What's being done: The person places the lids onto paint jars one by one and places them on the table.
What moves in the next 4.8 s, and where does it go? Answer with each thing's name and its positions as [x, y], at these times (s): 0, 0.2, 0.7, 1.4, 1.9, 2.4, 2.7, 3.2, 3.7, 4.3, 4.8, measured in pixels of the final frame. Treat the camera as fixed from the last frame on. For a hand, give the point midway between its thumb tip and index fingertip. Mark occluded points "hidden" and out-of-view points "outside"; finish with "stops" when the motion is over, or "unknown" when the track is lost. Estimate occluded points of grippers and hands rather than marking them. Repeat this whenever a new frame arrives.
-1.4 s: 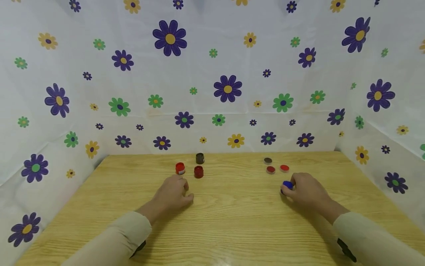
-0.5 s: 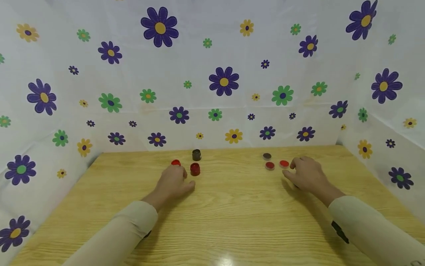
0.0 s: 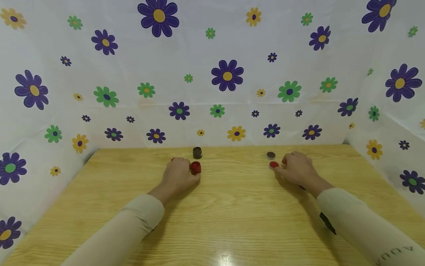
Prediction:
dark red paint jar: [196, 168] [196, 168] [195, 173] [198, 187] [225, 194] [227, 192] [230, 194] [230, 193] [233, 195] [233, 197] [236, 197]
dark red jar lid: [274, 165] [274, 164] [275, 167] [272, 181] [247, 189] [246, 184] [239, 188] [238, 188] [237, 191] stops
left hand: [188, 172] [188, 171] [187, 175] [191, 188] [215, 194] [218, 191] [221, 192] [222, 190] [224, 192] stops
right hand: [270, 164] [265, 163] [265, 168] [261, 180] [239, 189] [237, 185] [231, 185] [230, 186] [228, 188] [227, 191] [231, 181]

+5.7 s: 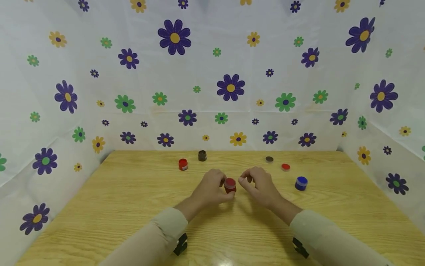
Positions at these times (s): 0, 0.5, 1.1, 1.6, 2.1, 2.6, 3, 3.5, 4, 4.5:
right hand: [232, 176] [226, 183] stops

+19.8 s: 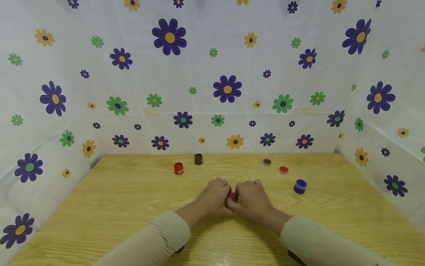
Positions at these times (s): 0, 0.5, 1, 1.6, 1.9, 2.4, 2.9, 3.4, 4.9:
dark red paint jar: [232, 199] [239, 198] [257, 191] [276, 185] [285, 184] [301, 183] stops
dark red jar lid: [233, 197] [240, 195] [258, 187] [277, 181] [286, 179] [301, 178] hidden hidden [299, 179]
bright red paint jar: [179, 168] [179, 168] [179, 168] [179, 168] [178, 168] [179, 167] [177, 167] [176, 170] [210, 199]
bright red jar lid: [284, 170] [284, 170] [284, 170] [284, 170] [284, 170] [284, 170] [284, 170] [282, 168] [254, 199]
left hand: [223, 200] [206, 192] [189, 179] [176, 174] [172, 174] [174, 170] [173, 171] [172, 176] [205, 201]
right hand: [225, 196] [231, 194] [247, 187] [266, 183] [275, 181] [289, 180] [278, 166] [274, 172] [243, 197]

